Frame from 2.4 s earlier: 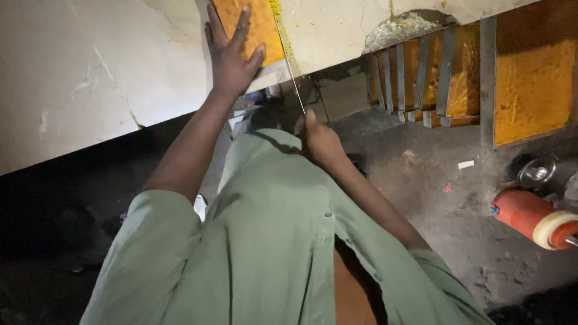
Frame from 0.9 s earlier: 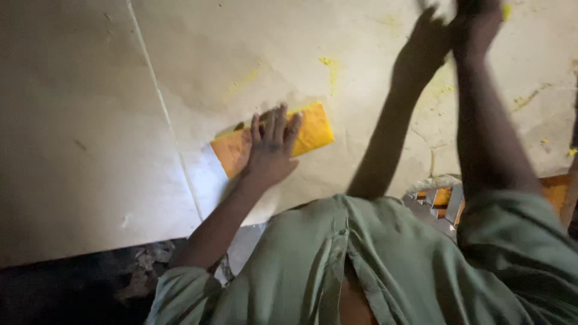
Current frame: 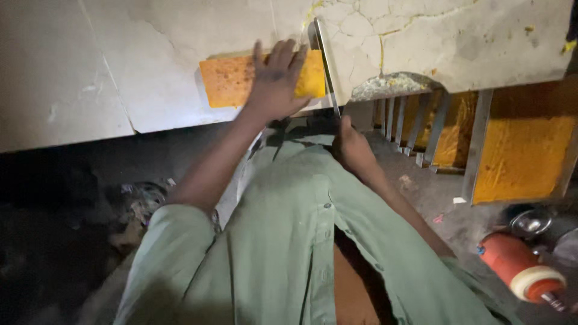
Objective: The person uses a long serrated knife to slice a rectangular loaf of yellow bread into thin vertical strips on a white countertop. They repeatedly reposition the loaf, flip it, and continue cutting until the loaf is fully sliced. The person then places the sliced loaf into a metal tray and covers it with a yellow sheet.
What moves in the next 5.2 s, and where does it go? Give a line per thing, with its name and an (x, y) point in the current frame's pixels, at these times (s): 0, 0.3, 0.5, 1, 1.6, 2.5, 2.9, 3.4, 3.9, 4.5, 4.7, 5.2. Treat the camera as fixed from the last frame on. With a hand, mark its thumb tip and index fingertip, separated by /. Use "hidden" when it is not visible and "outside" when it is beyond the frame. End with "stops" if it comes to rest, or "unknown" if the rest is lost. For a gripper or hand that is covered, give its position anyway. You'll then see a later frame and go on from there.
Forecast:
yellow rectangular loaf: (263, 79) (262, 77) (264, 78) (266, 76) (268, 75) (271, 76) (271, 74) stops
long serrated knife with wooden handle: (333, 90) (321, 49) (328, 96) (320, 50) (319, 49) (321, 115) (306, 45) (314, 62) (311, 91) (309, 96) (301, 52) (303, 76)
left hand: (308, 89)/(303, 41) (317, 73)/(310, 39) (319, 73)/(311, 38) (316, 67)/(307, 33) (313, 66)/(303, 30) (306, 71)/(298, 36) (305, 65)/(292, 30) (302, 69)/(291, 33) (299, 71)/(287, 36) (294, 71)/(283, 35) (292, 66)/(280, 31) (290, 69)/(277, 34)
right hand: (334, 140)/(342, 119) (328, 104)/(337, 79) (330, 145)/(340, 122) (327, 107)/(336, 83) (324, 103)/(331, 82) (316, 167)/(332, 135) (312, 113)/(322, 84) (316, 119)/(325, 87) (321, 144)/(327, 110) (312, 146)/(320, 120) (301, 112)/(311, 82) (310, 132)/(317, 106)

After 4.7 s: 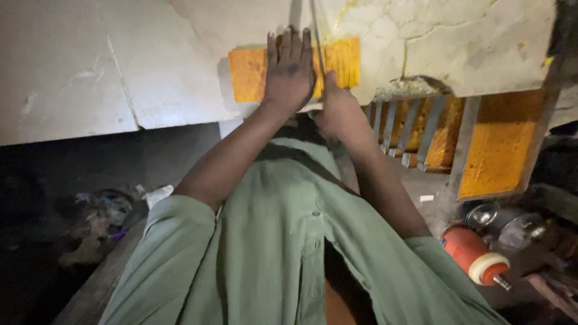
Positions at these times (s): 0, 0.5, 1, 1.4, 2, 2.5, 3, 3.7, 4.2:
long serrated knife with wooden handle: (320, 52) (317, 77) (323, 106) (306, 50) (302, 44) (306, 58) (303, 92) (299, 72) (295, 97)
left hand: (314, 66)/(306, 29) (313, 68)/(303, 32) (309, 71)/(300, 36) (305, 65)/(294, 29) (301, 64)/(290, 27) (297, 66)/(287, 29) (293, 70)/(283, 34) (290, 67)/(278, 29) (286, 71)/(275, 34)
right hand: (316, 112)/(328, 83) (322, 134)/(330, 107) (323, 156)/(331, 144) (309, 119)/(323, 86) (307, 111)/(316, 80) (309, 117)/(318, 87) (310, 143)/(317, 115) (301, 129)/(314, 94) (296, 153)/(306, 119)

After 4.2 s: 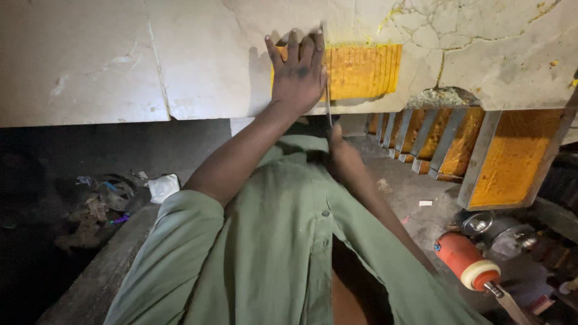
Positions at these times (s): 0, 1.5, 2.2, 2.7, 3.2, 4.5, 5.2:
long serrated knife with wooden handle: (328, 99) (316, 38) (308, 36) (312, 64) (310, 97) (299, 92) (297, 91)
left hand: (322, 73)/(316, 35) (312, 66)/(306, 27) (303, 60)/(300, 26) (301, 62)/(298, 27) (304, 69)/(296, 33) (293, 71)/(285, 33) (289, 73)/(282, 34)
right hand: (323, 155)/(337, 122) (312, 110)/(326, 74) (306, 109)/(319, 78) (309, 123)/(321, 89) (313, 151)/(324, 121) (296, 149)/(310, 125) (299, 143)/(309, 121)

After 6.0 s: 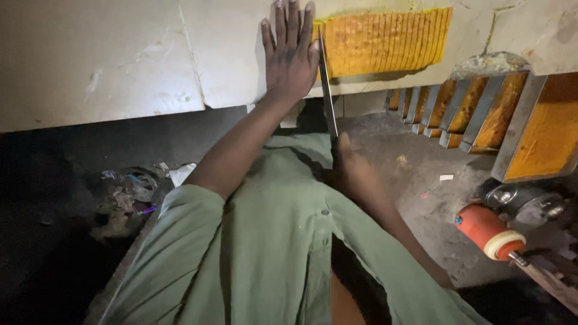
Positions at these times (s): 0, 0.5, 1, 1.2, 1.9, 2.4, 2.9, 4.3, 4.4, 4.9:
yellow rectangular loaf: (379, 44) (373, 39) (362, 38) (279, 25) outside hidden hidden hidden hidden hidden
long serrated knife with wooden handle: (330, 104) (366, 26) outside outside outside (118, 18) outside outside stops
metal tray of yellow bread: (542, 126) (542, 126) (542, 126) (542, 126) (542, 126) (542, 126) (542, 126) (542, 126) (542, 126) (544, 147)
left hand: (313, 45)/(306, 7) (306, 39)/(292, 23) (306, 44)/outside (238, 77)/(210, 45) unknown
right hand: (319, 161)/(337, 132) (347, 99)/(364, 81) (428, 25)/(439, 10) (343, 21)/(353, 5) outside (125, 18)/outside outside unknown

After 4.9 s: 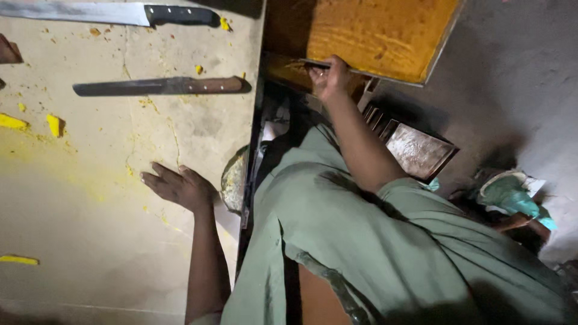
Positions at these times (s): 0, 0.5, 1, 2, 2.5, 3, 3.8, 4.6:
metal tray of yellow bread: (379, 29) (425, 130) (405, 146) outside (185, 171) (166, 245) (160, 242) (166, 233)
black-handled knife: (113, 13) (113, 13) (113, 13) (113, 13) (113, 13) (113, 13) (107, 171) (92, 185)
left hand: (181, 163)/(149, 162) (183, 169)/(150, 167) (179, 174)/(151, 168) (176, 179)/(144, 172) (182, 244)/(164, 246) (144, 287)/(131, 298) (138, 278)/(129, 285) (145, 267)/(134, 273)
right hand: (327, 42)/(329, 47) (434, 179)/(442, 167) (440, 194)/(448, 190) (463, 87)/(452, 44) (237, 200)/(235, 182) (161, 112)/(154, 104) (109, 218)/(97, 214) (88, 235)/(90, 232)

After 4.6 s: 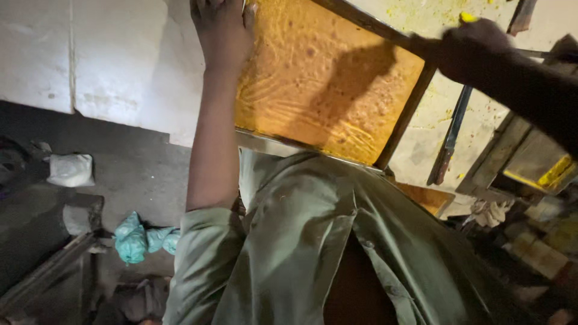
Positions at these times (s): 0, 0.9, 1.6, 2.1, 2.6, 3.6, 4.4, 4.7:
metal tray of yellow bread: (321, 79) (336, 51) (325, 87) (327, 85) (329, 82) (322, 85) (322, 77) (323, 77)
black-handled knife: (424, 47) (438, 76) (389, 136) (232, 126) (375, 167) (223, 103) (486, 119) (528, 143)
left hand: (254, 6)/outside outside (234, 45)/(221, 12) unknown
right hand: (412, 39)/(405, 32) (427, 107)/(440, 72) (406, 164)/(394, 146) (248, 146)/(241, 136) (393, 176)/(391, 169) (226, 126)/(229, 102) (459, 124)/(477, 113) (424, 70)/(438, 69)

